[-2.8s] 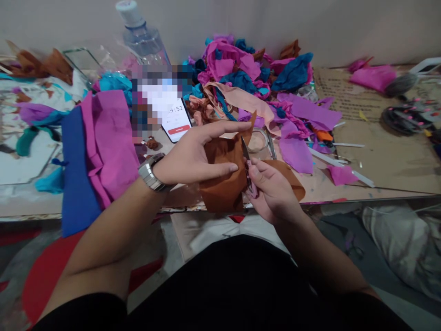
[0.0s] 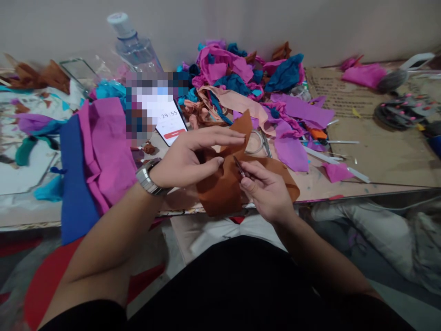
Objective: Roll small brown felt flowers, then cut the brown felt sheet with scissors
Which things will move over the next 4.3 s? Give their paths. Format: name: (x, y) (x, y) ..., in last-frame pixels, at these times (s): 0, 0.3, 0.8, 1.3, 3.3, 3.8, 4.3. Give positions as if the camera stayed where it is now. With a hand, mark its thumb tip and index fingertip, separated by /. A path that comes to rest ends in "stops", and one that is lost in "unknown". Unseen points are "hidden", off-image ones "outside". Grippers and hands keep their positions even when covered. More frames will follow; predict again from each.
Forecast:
long brown felt strip: (222, 182) (219, 186) (220, 188) (221, 187) (209, 139) (178, 181) (185, 187)
brown felt offcut: hidden hidden hidden hidden (309, 19) (287, 81) (287, 81)
small metal snip scissors: (243, 174) (240, 175) (237, 172) (236, 170) (356, 22) hidden hidden
left hand: (229, 165)/(246, 148) (224, 168)/(247, 148) (220, 168)/(247, 149) (218, 169)/(247, 147) (95, 151)/(95, 150) (77, 178)/(60, 176) (99, 169)/(89, 147)
right hand: (239, 179)/(238, 162) (237, 179)/(232, 166) (233, 176)/(230, 167) (233, 176)/(232, 166) outside/(303, 32) (253, 119)/(248, 116) (248, 141)/(246, 133)

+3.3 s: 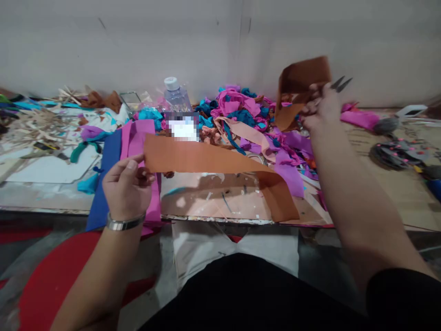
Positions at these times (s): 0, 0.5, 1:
long brown felt strip: (217, 159) (186, 191) (193, 195)
brown felt offcut: (300, 83) (284, 121) (284, 121)
left hand: (137, 160)/(136, 159) (113, 177)/(101, 174) (139, 173)/(135, 157)
right hand: (324, 68)/(299, 88) (256, 147)/(252, 143) (250, 164)/(250, 156)

